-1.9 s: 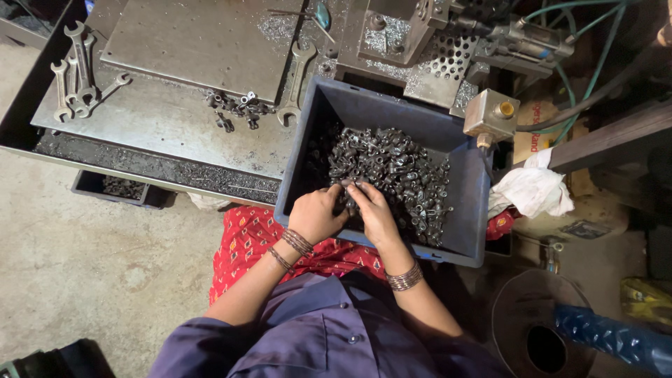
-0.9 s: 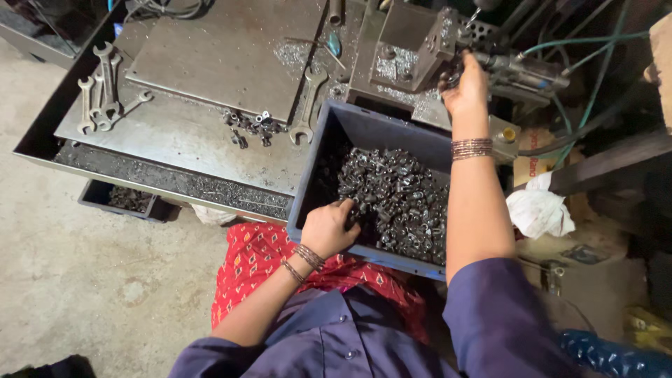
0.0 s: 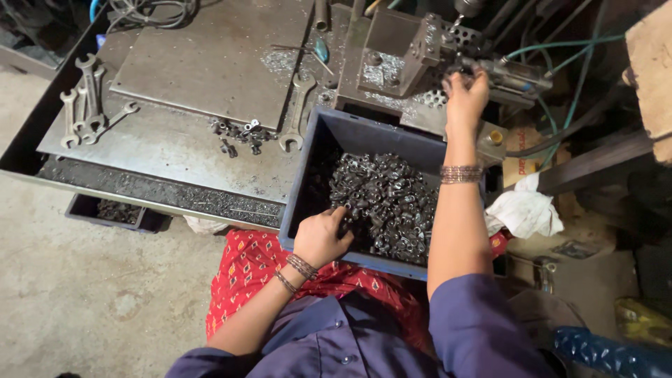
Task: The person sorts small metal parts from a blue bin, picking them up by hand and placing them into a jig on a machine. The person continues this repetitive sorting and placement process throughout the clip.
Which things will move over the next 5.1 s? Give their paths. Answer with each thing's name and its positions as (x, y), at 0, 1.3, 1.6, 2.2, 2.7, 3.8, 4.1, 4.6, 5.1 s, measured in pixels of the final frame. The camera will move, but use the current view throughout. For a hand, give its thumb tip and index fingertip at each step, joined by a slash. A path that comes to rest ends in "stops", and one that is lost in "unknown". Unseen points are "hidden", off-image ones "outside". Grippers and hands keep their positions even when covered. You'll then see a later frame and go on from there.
handful of dark metal parts: (460, 71) hidden hidden hidden (344, 216) (353, 216) stops
left hand: (350, 233)/(342, 217) (347, 235)/(340, 217) (344, 237)/(337, 217) (347, 229)/(333, 200) (347, 235)/(331, 200) (344, 221)/(332, 223) (343, 224)/(334, 222) stops
right hand: (456, 70)/(469, 58) (500, 154)/(497, 137) (495, 158)/(493, 141) (366, 205)/(365, 198) (342, 222)/(338, 222) (351, 223)/(346, 215) stops

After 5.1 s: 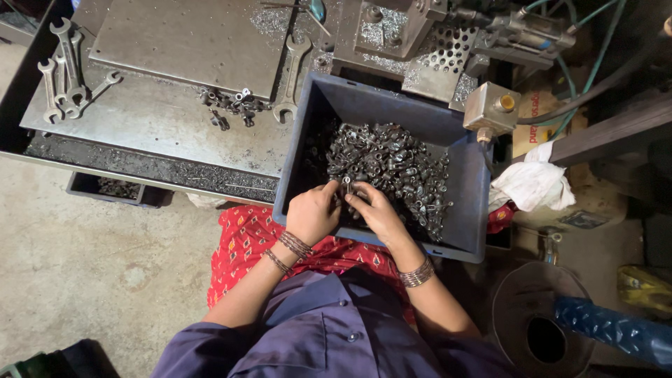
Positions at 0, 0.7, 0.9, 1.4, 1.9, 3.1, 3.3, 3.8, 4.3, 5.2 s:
handful of dark metal parts: (353, 189) (353, 188) (356, 189) (447, 57) (455, 40) (437, 55) (477, 67) (411, 129) (342, 192) (380, 193)
left hand: (338, 204)/(334, 191) (339, 206)/(335, 190) (340, 206)/(335, 189) (342, 201)/(337, 187) (341, 203)/(337, 186) (338, 201)/(333, 188) (337, 204)/(329, 192) (337, 206)/(330, 193) (335, 163)/(343, 157) (263, 117)/(222, 106)
right hand: (347, 198)/(345, 188) (347, 196)/(345, 188) (350, 189)/(349, 190) (467, 26)/(454, 37) (461, 27)/(457, 44) (455, 18)/(451, 14) (481, 83)/(492, 61) (494, 128)/(495, 105) (342, 197)/(344, 172) (377, 199)/(381, 180)

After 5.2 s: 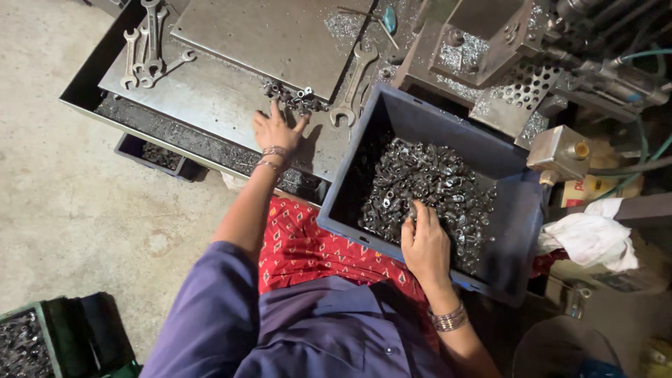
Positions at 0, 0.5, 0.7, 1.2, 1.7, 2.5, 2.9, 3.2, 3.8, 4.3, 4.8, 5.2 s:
handful of dark metal parts: (413, 213) (414, 214) (413, 214) (429, 210) (441, 214) (418, 152) (437, 192) (451, 238) (429, 232) (507, 78) (494, 100) (534, 65)
pair of small metal parts: (288, 113) (277, 111) (275, 123) (327, 146) (383, 201) stops
left hand: (309, 115)/(273, 98) (286, 105)/(283, 102) (254, 114)/(271, 102) (333, 145)/(335, 141) (388, 215)/(381, 208) (384, 210)/(380, 202) (384, 215)/(378, 207) (382, 218)/(376, 211) (376, 214)/(369, 208) (374, 208)/(368, 202) (376, 211)/(370, 203) (379, 212)/(371, 205)
right hand: (409, 219)/(416, 201) (411, 220)/(418, 203) (410, 220)/(416, 204) (422, 216)/(426, 202) (451, 212)/(445, 201) (419, 156)/(406, 143) (435, 198)/(425, 187) (450, 241)/(442, 231) (421, 233)/(429, 226) (529, 48)/(511, 58) (510, 80)/(503, 92) (531, 62)/(542, 51)

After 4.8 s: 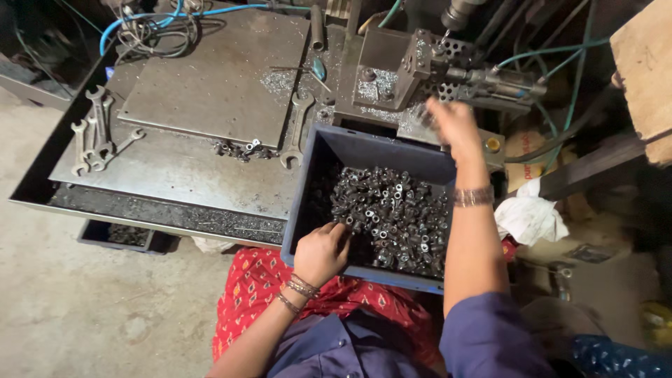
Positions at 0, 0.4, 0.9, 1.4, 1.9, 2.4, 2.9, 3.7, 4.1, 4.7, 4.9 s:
handful of dark metal parts: (428, 116) (451, 81) (440, 99) (414, 142) (388, 185) (363, 227) (354, 234) (363, 229) (363, 230) stops
left hand: (348, 238)/(341, 233) (351, 239)/(343, 234) (348, 237)/(342, 231) (348, 242)/(340, 233) (350, 242)/(342, 209) (350, 241)/(340, 207) (346, 239)/(339, 226) (348, 243)/(340, 229) (348, 242)/(338, 236) stops
right hand: (436, 97)/(434, 108) (449, 79)/(454, 69) (453, 77)/(451, 72) (496, 164)/(491, 143) (353, 219)/(350, 212) (360, 222)/(359, 219) (351, 221)/(345, 224) (366, 218)/(358, 218) (364, 219)/(355, 221) stops

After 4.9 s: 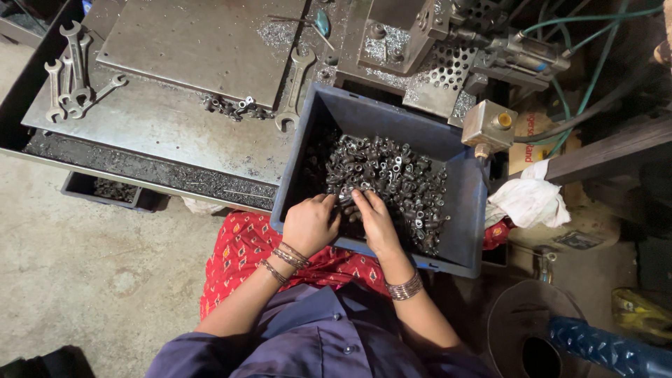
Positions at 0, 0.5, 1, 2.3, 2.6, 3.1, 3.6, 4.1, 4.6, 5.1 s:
handful of dark metal parts: (353, 205) (353, 204) (353, 202) (460, 90) (465, 52) (427, 98) (386, 147) (343, 197) (389, 207) (370, 213)
pair of small metal parts: (338, 202) (338, 202) (338, 201) (340, 202) (339, 199) (336, 200) (335, 200) (333, 189) hidden hidden
left hand: (338, 213)/(330, 206) (339, 214)/(331, 206) (340, 211)/(330, 207) (341, 208)/(333, 202) (338, 207)/(333, 199) (337, 206)/(330, 199) (337, 206)/(330, 194) (328, 162)/(328, 159) (306, 125)/(310, 121) (252, 99)/(214, 88)
right hand: (355, 193)/(348, 195) (355, 192)/(348, 194) (355, 191)/(348, 192) (464, 72)/(461, 69) (466, 38)/(475, 34) (488, 48)/(475, 50) (480, 123)/(490, 122) (338, 210)/(343, 184) (375, 208)/(385, 198) (363, 216)/(370, 202)

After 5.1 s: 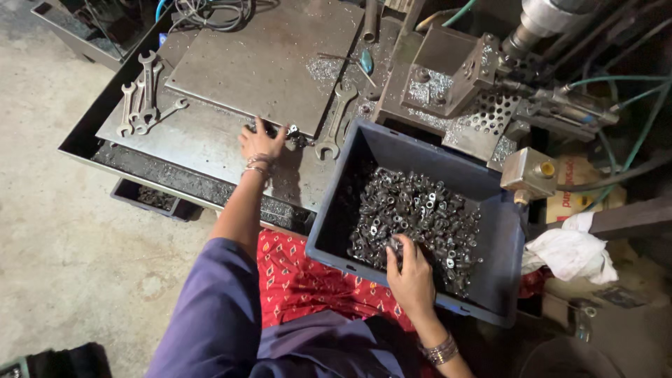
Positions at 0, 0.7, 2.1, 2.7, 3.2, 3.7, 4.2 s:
cluster of small metal parts: (277, 132) (272, 161) (264, 159) (266, 166) (347, 225) (352, 225) (357, 224)
handful of dark metal parts: (396, 246) (397, 246) (395, 244) (418, 239) (428, 239) (476, 103) (472, 160)
left hand: (290, 125)/(256, 112) (280, 160)/(267, 147) (278, 159)/(266, 153) (272, 163)/(271, 157) (351, 227)/(349, 203) (355, 229)/(354, 205) (359, 230)/(358, 208)
right hand: (389, 248)/(397, 235) (391, 249)/(398, 237) (389, 245)/(396, 235) (408, 242)/(417, 221) (422, 235)/(421, 227) (499, 71)/(487, 83) (471, 143)/(470, 136)

